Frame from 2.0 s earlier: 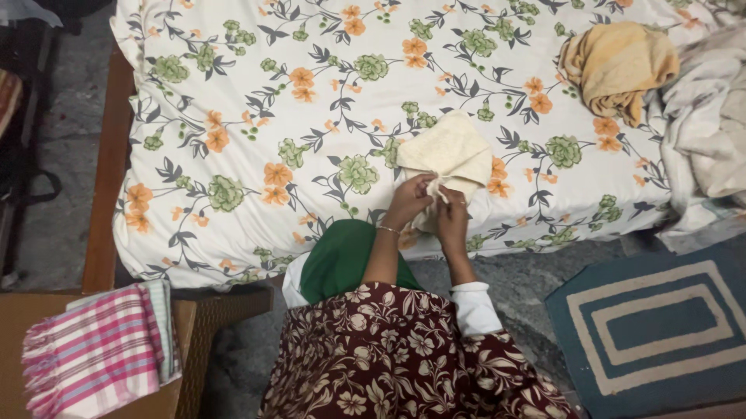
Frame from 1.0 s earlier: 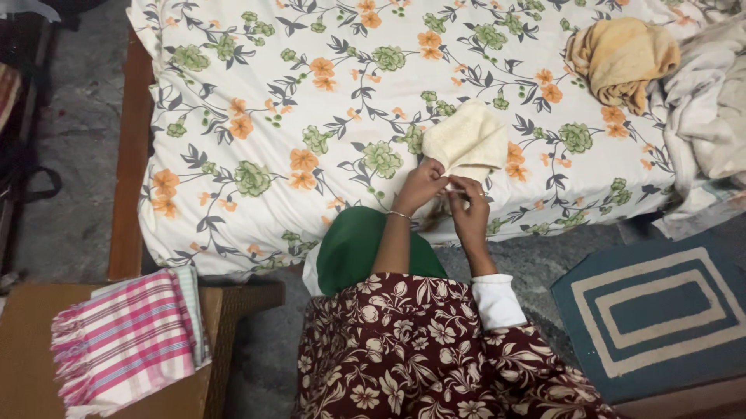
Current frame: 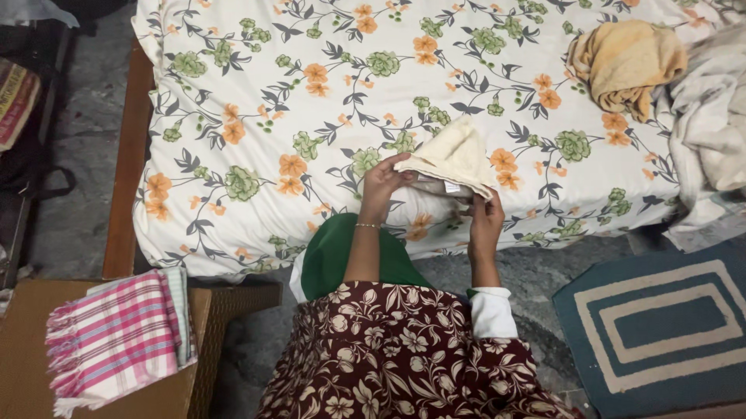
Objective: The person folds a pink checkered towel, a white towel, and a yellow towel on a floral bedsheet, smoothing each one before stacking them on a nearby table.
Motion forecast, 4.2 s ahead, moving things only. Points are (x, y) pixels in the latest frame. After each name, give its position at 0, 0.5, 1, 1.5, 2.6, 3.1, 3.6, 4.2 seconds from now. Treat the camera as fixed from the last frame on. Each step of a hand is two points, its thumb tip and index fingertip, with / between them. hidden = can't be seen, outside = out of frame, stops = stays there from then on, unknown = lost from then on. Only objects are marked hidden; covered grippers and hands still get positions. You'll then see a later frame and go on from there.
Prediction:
small cream-white towel: (451, 161) (449, 197) (461, 202) (466, 61) (410, 154) (429, 161) (441, 176) (429, 171)
left hand: (402, 175)/(408, 158) (404, 157)/(407, 150) (431, 151)/(422, 146) (400, 92)/(406, 78) (410, 208)/(410, 198) (442, 221)/(444, 213) (459, 234)/(460, 226) (411, 173)/(414, 169)
right hand: (478, 193)/(475, 187) (495, 192)/(491, 191) (531, 176)/(527, 186) (526, 98)/(528, 67) (469, 184)/(475, 171) (487, 201)/(488, 197) (513, 209)/(516, 200) (476, 144)/(480, 134)

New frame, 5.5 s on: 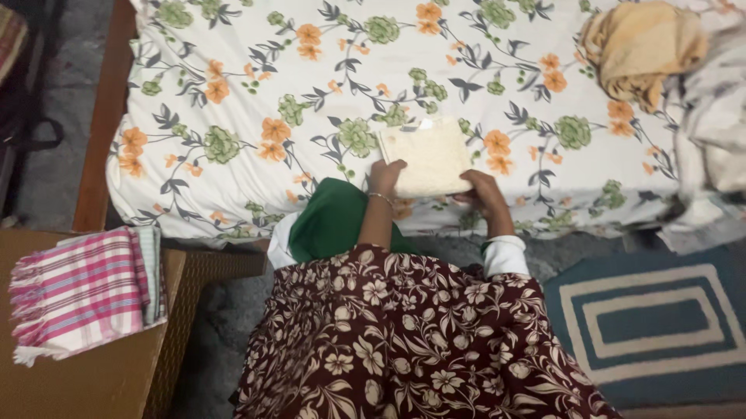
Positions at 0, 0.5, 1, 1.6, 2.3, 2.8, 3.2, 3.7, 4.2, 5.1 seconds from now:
small cream-white towel: (427, 158) (428, 166) (432, 165) (429, 168) (430, 167) (419, 164) (415, 163) (400, 145) (400, 154) (361, 140)
left hand: (404, 164)/(401, 161) (402, 166)/(398, 144) (404, 165)/(411, 135) (412, 164)/(422, 129) (414, 159)/(426, 141) (389, 160)/(383, 145) (393, 161)/(378, 153) (394, 163)/(395, 158) (399, 151)/(397, 149) (336, 138)/(341, 129)
right hand: (464, 175)/(461, 176) (451, 156)/(451, 159) (450, 156)/(456, 158) (447, 158)/(456, 160) (447, 156)/(460, 158) (449, 155)/(448, 155) (440, 165)/(452, 142) (395, 169)/(405, 147) (400, 182)/(402, 156) (384, 167)/(392, 147)

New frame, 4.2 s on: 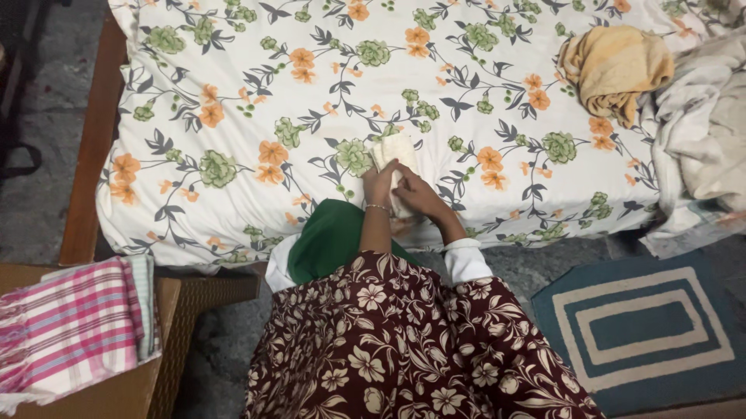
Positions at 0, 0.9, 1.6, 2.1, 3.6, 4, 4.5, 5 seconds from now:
small cream-white towel: (395, 163) (357, 153) (77, 306) (94, 312) (48, 297) (79, 298) (69, 301) (87, 285)
left hand: (394, 159)/(391, 158) (332, 150)/(336, 141) (37, 324)/(12, 314) (78, 336)/(58, 335) (106, 344)/(130, 350) (151, 327)/(168, 329) (93, 298)/(57, 298) (92, 301)/(50, 309)
right hand: (397, 191)/(397, 164) (383, 179)/(389, 158) (142, 289)/(144, 261) (150, 294)/(152, 265) (94, 254)/(84, 241) (129, 248)/(132, 234) (102, 301)/(74, 278) (283, 173)/(276, 139)

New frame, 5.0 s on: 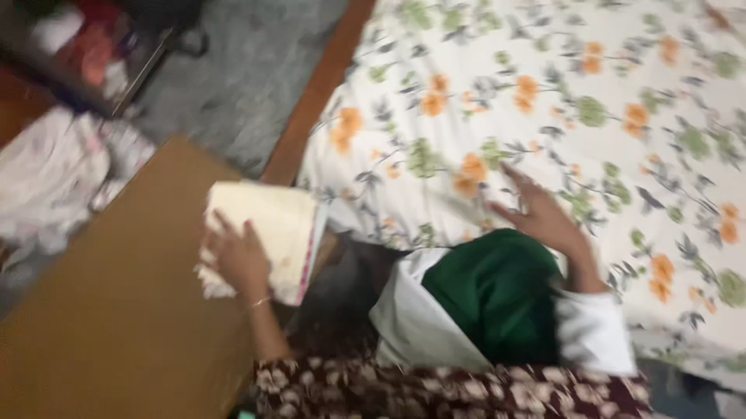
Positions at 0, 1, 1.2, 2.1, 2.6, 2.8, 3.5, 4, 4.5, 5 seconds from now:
yellow towel: hidden outside outside outside outside outside (700, 269) (667, 256) (650, 243) (626, 236)
left hand: (251, 224)/(214, 212) (625, 267)/(622, 234) (637, 279)/(632, 249) (603, 273)/(610, 250) (554, 236)/(546, 215) (555, 242)/(549, 220) (562, 223)/(543, 212) (562, 211)/(552, 192) (605, 255)/(599, 237) (559, 224)/(557, 220)
right hand: (494, 215)/(498, 178) (671, 334)/(683, 326) (654, 323)/(667, 316) (681, 284)/(703, 270) (670, 286)/(693, 278) (643, 285)/(672, 280) (549, 260)/(546, 237) (640, 304)/(641, 292) (573, 264)/(592, 255) (566, 256)/(602, 247)

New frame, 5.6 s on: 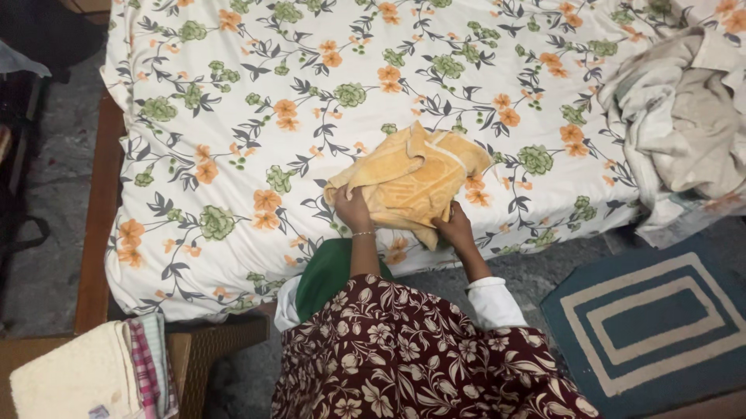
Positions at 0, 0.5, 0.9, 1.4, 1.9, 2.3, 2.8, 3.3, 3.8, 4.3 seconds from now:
yellow towel: (408, 180) (417, 186) (417, 185) (422, 188) (344, 101) (362, 179) (372, 174) (354, 163) (348, 159) (353, 180)
left hand: (355, 185)/(350, 184) (356, 198)/(345, 176) (373, 192)/(356, 171) (383, 188)/(376, 175) (179, 100)/(185, 81) (186, 243)/(194, 231) (224, 207)/(231, 219) (292, 214)/(297, 212) (248, 194)/(250, 197) (210, 262)/(229, 243)
right hand: (434, 220)/(447, 203) (442, 250)/(445, 217) (426, 237)/(426, 205) (401, 229)/(397, 220) (524, 89)/(581, 60) (455, 181)/(455, 164) (420, 190)/(428, 191) (411, 192)/(422, 195) (410, 188)/(410, 198) (463, 165)/(453, 161)

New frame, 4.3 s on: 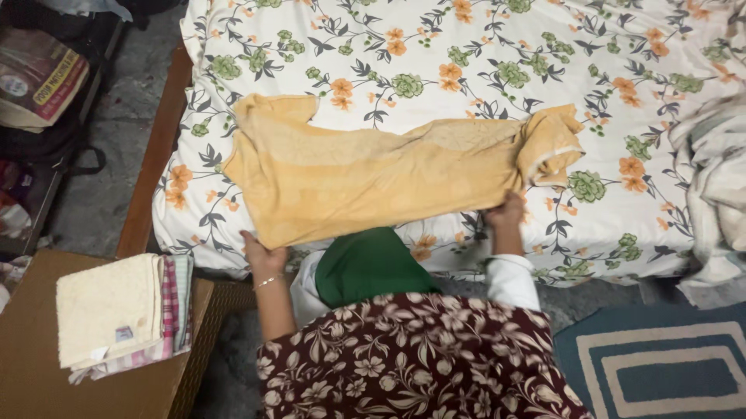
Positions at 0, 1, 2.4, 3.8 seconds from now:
yellow towel: (396, 175) (410, 220) (405, 203) (402, 201)
left hand: (245, 228)/(266, 213) (207, 216)/(214, 204) (378, 188)/(379, 184) (430, 211)/(430, 192)
right hand: (510, 179)/(501, 173) (622, 213)/(631, 196) (415, 214)/(407, 195) (442, 206)/(441, 185)

